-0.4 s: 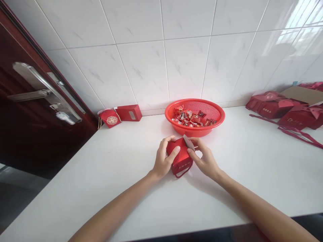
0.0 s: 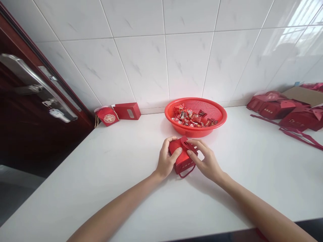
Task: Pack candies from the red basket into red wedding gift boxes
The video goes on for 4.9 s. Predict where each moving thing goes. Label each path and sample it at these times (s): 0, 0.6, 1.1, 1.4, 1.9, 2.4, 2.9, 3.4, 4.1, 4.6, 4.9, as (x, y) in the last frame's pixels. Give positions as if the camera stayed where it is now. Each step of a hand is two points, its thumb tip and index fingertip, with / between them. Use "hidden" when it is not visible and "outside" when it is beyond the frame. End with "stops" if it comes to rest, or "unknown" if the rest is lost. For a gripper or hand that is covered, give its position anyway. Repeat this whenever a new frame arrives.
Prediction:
left hand: (180, 147)/(177, 141) (183, 150)/(183, 148) (185, 149)/(182, 141) (185, 148)/(186, 143) (181, 149)/(180, 145) (180, 147)/(183, 143) (181, 146)/(184, 146) (180, 146)/(183, 146) stops
right hand: (188, 150)/(186, 143) (189, 150)/(184, 147) (192, 149)/(186, 145) (190, 150)/(182, 146) (181, 166)/(181, 145) (182, 164)/(183, 142) (182, 161)/(184, 141) (184, 159)/(184, 141) (184, 157)/(183, 142) (191, 148)/(187, 141) (191, 147)/(190, 143)

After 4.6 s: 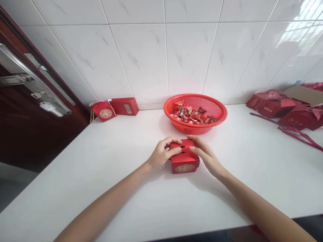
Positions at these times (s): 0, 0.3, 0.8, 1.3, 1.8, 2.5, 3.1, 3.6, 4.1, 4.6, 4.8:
red gift box with cord handles: (184, 157) (184, 157) (184, 158) (184, 158) (184, 157) (184, 158) (184, 158) (183, 157) (185, 154) (175, 155) (177, 156)
left hand: (183, 148)/(181, 145) (183, 148)/(181, 145) (183, 149)/(180, 145) (183, 149)/(181, 145) (183, 150)/(181, 146) (170, 143)/(177, 144) (162, 138)/(163, 137) (168, 140)/(176, 134) (176, 141)/(176, 130) (176, 143)/(175, 130) (175, 146)/(176, 131)
right hand: (190, 145)/(186, 138) (190, 144)/(189, 140) (188, 146)/(187, 143) (187, 146)/(186, 144) (187, 145)/(186, 144) (187, 146)/(187, 145) (188, 146)/(187, 145) (196, 140)/(196, 135) (208, 124)/(203, 119) (170, 132)/(168, 124) (171, 134)/(167, 125)

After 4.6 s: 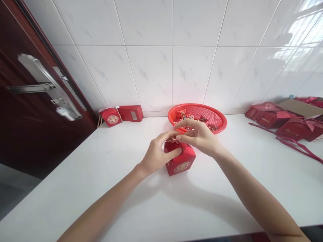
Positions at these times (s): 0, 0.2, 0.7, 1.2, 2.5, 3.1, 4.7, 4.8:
red gift box with cord handles: (181, 159) (182, 160) (182, 157) (184, 160) (192, 161) (192, 165) hidden (266, 136)
left hand: (181, 149)/(181, 136) (180, 151)/(181, 137) (181, 151)/(180, 143) (185, 155)/(185, 151) (192, 171)/(195, 156) (188, 160)/(196, 155) (178, 153)/(180, 155) (178, 154)/(180, 155)
right hand: (177, 137)/(175, 130) (177, 139)/(173, 131) (179, 137)/(178, 131) (186, 146)/(175, 136) (183, 135)/(182, 133) (183, 144)/(179, 139) unknown

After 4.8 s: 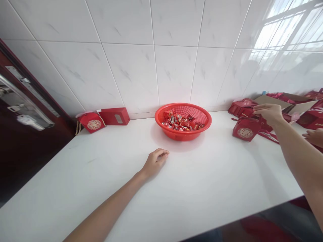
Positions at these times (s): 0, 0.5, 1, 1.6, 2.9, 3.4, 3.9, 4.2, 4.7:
red gift box with cord handles: (246, 130) (249, 129) (253, 128) stops
red rectangular gift box with window: (115, 117) (115, 117) (115, 117) (115, 117) (133, 122) (129, 125) (129, 121) (145, 135) (166, 152)
left hand: (167, 155)/(169, 157) (168, 155)/(170, 157) (168, 156)/(170, 158) (162, 152)/(164, 152) (129, 124)/(131, 120) (115, 138)/(116, 130) (114, 115)/(114, 121) (140, 116)/(135, 125) (180, 138)/(174, 144)

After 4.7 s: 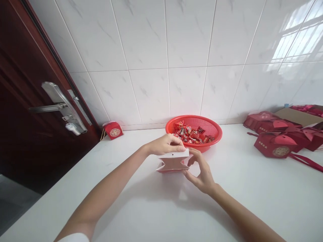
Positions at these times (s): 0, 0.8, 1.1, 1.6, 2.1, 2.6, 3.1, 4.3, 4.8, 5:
red rectangular gift box with window: (173, 162) (181, 175) (181, 175) (180, 173) (180, 172) (181, 172) (181, 173) (181, 173) (181, 173) (181, 175)
left hand: (187, 150)/(181, 155) (185, 151)/(187, 150) (178, 167)/(181, 155) (177, 192)/(178, 171) (177, 191)/(178, 172) (177, 191)/(179, 171) (176, 190)/(179, 170) (177, 190)/(179, 171) (176, 192)/(180, 171) (174, 194)/(179, 170)
right hand: (184, 168)/(187, 152) (188, 156)/(193, 166) (189, 157)/(194, 167) (192, 157)/(192, 167) (205, 126)/(203, 127) (198, 140)/(201, 140) (204, 149)/(202, 145) (189, 137)/(192, 133) (190, 132)/(195, 131) (191, 129)/(196, 129)

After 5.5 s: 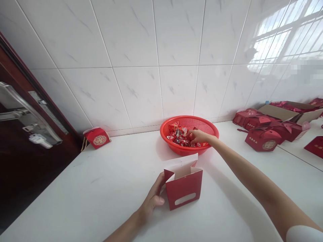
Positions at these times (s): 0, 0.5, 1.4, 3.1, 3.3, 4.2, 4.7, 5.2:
handful of red wrapped candies: (189, 136) (176, 134) (164, 158) (159, 161) (160, 162) stops
left hand: (166, 198)/(174, 170) (157, 171)/(166, 166) (165, 167)/(167, 168) (158, 165)/(161, 160) (158, 163)/(163, 163) (161, 163)/(162, 167) (161, 164)/(162, 167) (159, 162)/(160, 170)
right hand: (191, 143)/(188, 139) (180, 136)/(180, 138) (182, 132)/(183, 133) unknown

